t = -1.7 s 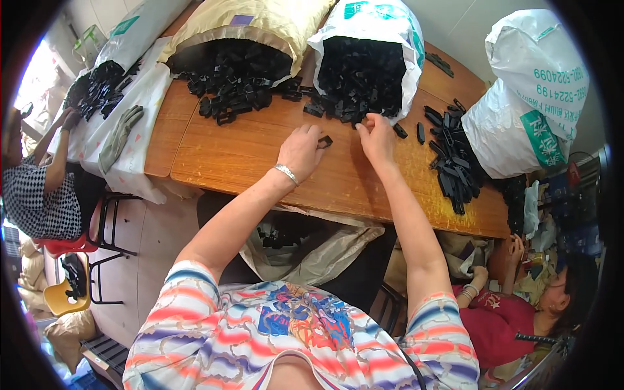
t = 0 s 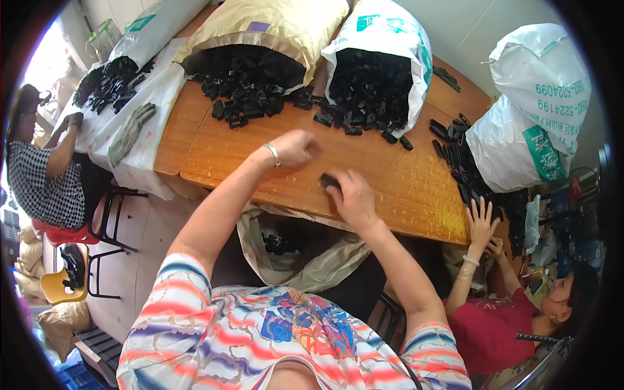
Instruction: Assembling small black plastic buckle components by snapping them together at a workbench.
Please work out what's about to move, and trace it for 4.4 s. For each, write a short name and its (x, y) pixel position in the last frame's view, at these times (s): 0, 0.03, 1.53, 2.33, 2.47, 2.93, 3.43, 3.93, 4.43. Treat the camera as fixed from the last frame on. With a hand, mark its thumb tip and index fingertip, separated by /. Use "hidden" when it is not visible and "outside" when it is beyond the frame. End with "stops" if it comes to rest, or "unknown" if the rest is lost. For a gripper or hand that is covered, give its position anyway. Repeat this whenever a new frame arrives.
black buckle frame: hidden hidden hidden hidden hidden hidden (327, 143) (332, 159) (332, 160)
black buckle insert: hidden hidden hidden hidden hidden hidden (345, 123) (349, 154) (350, 157)
left hand: (315, 151)/(320, 145) (313, 145)/(318, 140) (324, 157)/(323, 144) (324, 156)/(323, 145) (323, 155)/(323, 144) (320, 115)/(329, 107) (327, 150)/(325, 140) (328, 169)/(331, 147) (322, 160)/(328, 149)
right hand: (329, 190)/(331, 173) (328, 196)/(329, 182) (338, 154)/(338, 144) (334, 157)/(333, 146) (332, 160)/(332, 147) (313, 231)/(314, 217) (348, 125)/(345, 117) (351, 158)/(351, 150) (349, 163)/(352, 155)

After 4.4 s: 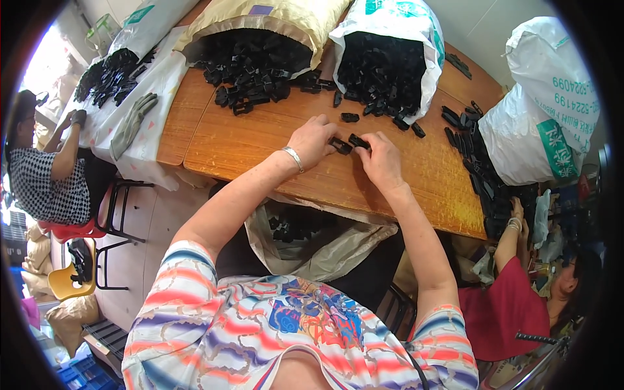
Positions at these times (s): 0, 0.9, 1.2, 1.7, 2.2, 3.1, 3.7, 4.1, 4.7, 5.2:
black buckle frame: (340, 145) (311, 225) hidden hidden hidden hidden hidden hidden hidden hidden
black buckle insert: (359, 142) (313, 226) hidden hidden hidden hidden hidden hidden hidden hidden
black buckle frame: hidden hidden hidden (323, 123) (325, 146) (327, 148) (317, 200) hidden hidden hidden
black buckle insert: hidden hidden hidden (356, 127) (352, 162) (332, 149) (320, 201) hidden hidden hidden
black buckle frame: hidden hidden hidden (338, 113) (338, 113) (338, 113) (338, 113) (337, 114) (338, 136) (336, 137)
black buckle insert: hidden hidden hidden (340, 127) (340, 127) (340, 127) (340, 127) (337, 130) (363, 137) (344, 138)
left hand: (329, 146)/(336, 135) (317, 94)/(328, 80) (321, 104)/(328, 95) (316, 128)/(320, 115) (318, 151)/(320, 139) (321, 153)/(319, 142) (315, 140)/(322, 130) (332, 118)/(330, 108) (329, 138)/(332, 125) (329, 138)/(330, 127)
right hand: (358, 148)/(361, 140) (318, 234)/(317, 220) (340, 165)/(339, 159) (354, 129)/(360, 120) (349, 153)/(355, 142) (337, 152)/(337, 147) (322, 210)/(323, 197) (327, 134)/(340, 123) (369, 140)/(370, 131) (348, 141)/(346, 130)

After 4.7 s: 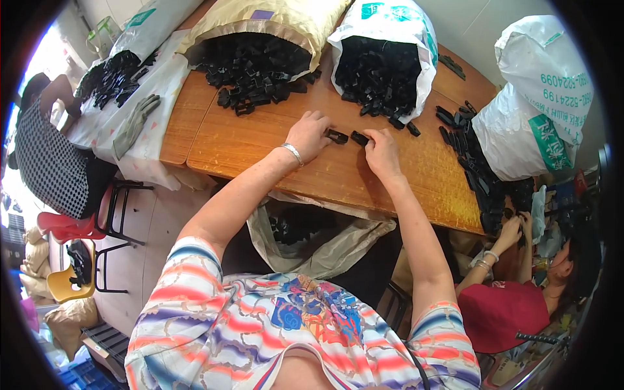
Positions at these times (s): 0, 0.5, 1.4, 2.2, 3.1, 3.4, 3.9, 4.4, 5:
black buckle frame: (336, 136) (334, 137) (319, 186) hidden hidden hidden hidden hidden hidden
black buckle insert: (360, 138) (342, 139) (323, 187) hidden hidden hidden hidden hidden hidden
bunch of black buckle parts: hidden hidden (254, 90) (331, 136) (340, 134) stops
black buckle insert: hidden hidden hidden (398, 124) (364, 164) (343, 167) (335, 168) hidden hidden
black buckle frame: hidden hidden hidden (284, 141) (285, 143) (285, 143) (285, 143) (289, 147) (325, 160)
black buckle insert: (413, 129) (413, 129) (413, 129) (413, 129) (413, 129) (413, 129) (413, 129) (413, 129) (400, 141)
left hand: (327, 139)/(330, 127) (327, 139)/(329, 129) (284, 116)/(284, 100) (320, 150)/(328, 125) (326, 173)/(327, 157) (326, 173)/(325, 159) (320, 168)/(325, 155) (281, 147)/(292, 142) (318, 165)/(320, 151)
right hand: (366, 141)/(366, 133) (346, 142)/(344, 131) (328, 194)/(328, 181) (380, 138)/(379, 133) (361, 171)/(367, 161) (342, 172)/(344, 162) (345, 175)/(341, 160) (343, 194)/(343, 192) (395, 148)/(403, 144)

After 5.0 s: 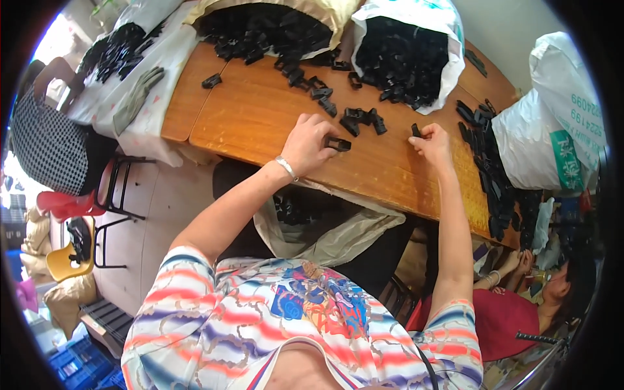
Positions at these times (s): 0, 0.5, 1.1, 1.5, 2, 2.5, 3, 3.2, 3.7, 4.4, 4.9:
black buckle insert: (416, 132) (342, 143) (341, 148) (333, 153) hidden hidden hidden hidden hidden hidden hidden
black buckle frame: hidden hidden hidden (349, 126) (356, 121) (346, 150) (344, 147) (344, 146) (342, 146) (336, 155) hidden
black buckle insert: hidden hidden hidden hidden hidden (387, 95) (381, 153) (381, 158) (354, 149) (339, 156) hidden
left hand: (329, 148)/(333, 134) (327, 149)/(328, 135) (328, 152)/(330, 139) (322, 150)/(328, 143) (349, 121)/(356, 114) (338, 144)/(336, 141) (335, 149)/(336, 135) (333, 151)/(337, 136) (335, 150)/(337, 137) (325, 147)/(337, 143) (357, 115)/(356, 106)
right hand: (410, 138)/(419, 135) (342, 147)/(346, 139) (345, 153)/(344, 139) (346, 167)/(339, 144) (352, 173)/(348, 164) (389, 99)/(393, 88) (382, 154)/(381, 148) (383, 158)/(383, 149) (355, 153)/(356, 140) (346, 164)/(346, 150) (375, 140)/(374, 135)

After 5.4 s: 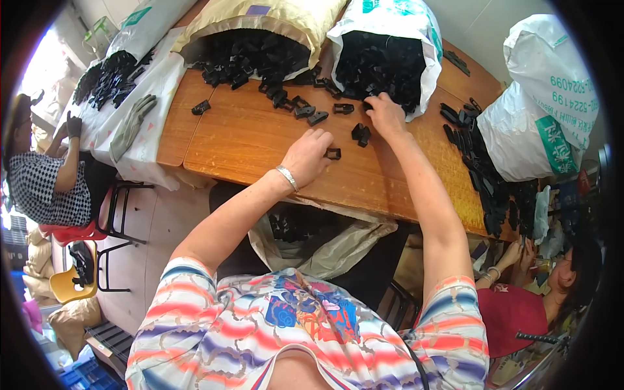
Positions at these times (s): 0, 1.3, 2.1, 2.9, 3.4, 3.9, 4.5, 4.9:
black buckle frame: (358, 132) (358, 132) (340, 149) (337, 149) (340, 152) (340, 151) (336, 177) hidden
black buckle insert: hidden hidden (374, 115) (348, 151) (348, 157) (348, 153) (339, 179) hidden
left hand: (326, 159)/(329, 146) (349, 138)/(348, 118) (333, 152)/(335, 138) (331, 156)/(334, 143) (333, 156)/(334, 144) (334, 156)/(335, 144) (328, 159)/(335, 154) (368, 135)/(358, 132)
right hand: (370, 109)/(366, 99) (312, 229)/(310, 213) (372, 120)/(374, 109) (345, 157)/(341, 142) (344, 160)/(343, 146) (345, 158)/(345, 145) (341, 185)/(341, 170) (337, 211)/(338, 205)

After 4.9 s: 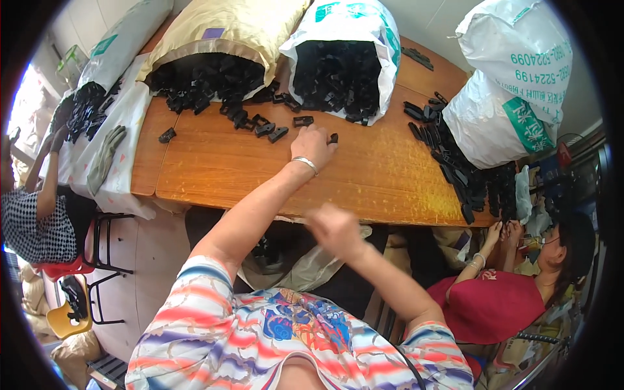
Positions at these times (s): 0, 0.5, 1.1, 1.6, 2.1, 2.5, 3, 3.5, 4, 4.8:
black buckle frame: (332, 139) (313, 166) (310, 172) (310, 172) (307, 173) (306, 181) hidden hidden hidden hidden
black buckle insert: hidden (351, 118) (337, 153) (338, 160) (318, 171) (312, 177) hidden hidden hidden hidden
black buckle frame: (278, 135) (278, 135) (278, 135) (278, 135) (278, 135) (278, 135) (286, 135) (302, 157) (297, 156) (294, 193)
black buckle insert: hidden hidden (341, 131) (341, 131) (341, 131) (341, 131) (341, 131) (331, 144) (309, 151) (300, 194)
left hand: (334, 145)/(324, 142) (307, 173)/(308, 161) (303, 175)/(302, 161) (303, 174)/(301, 161) (305, 176)/(304, 163) (296, 170)/(301, 160) (280, 131)/(280, 130) (297, 158)/(295, 148) (296, 162)/(292, 152) (280, 152)/(287, 143)
right hand: (310, 224)/(310, 218) (350, 124)/(351, 111) (341, 158)/(337, 148) (342, 164)/(341, 155) (322, 175)/(319, 167) (320, 180)/(319, 173) (331, 152)/(335, 144) (339, 141)/(343, 129) (312, 155)/(311, 146) (304, 199)/(303, 185)

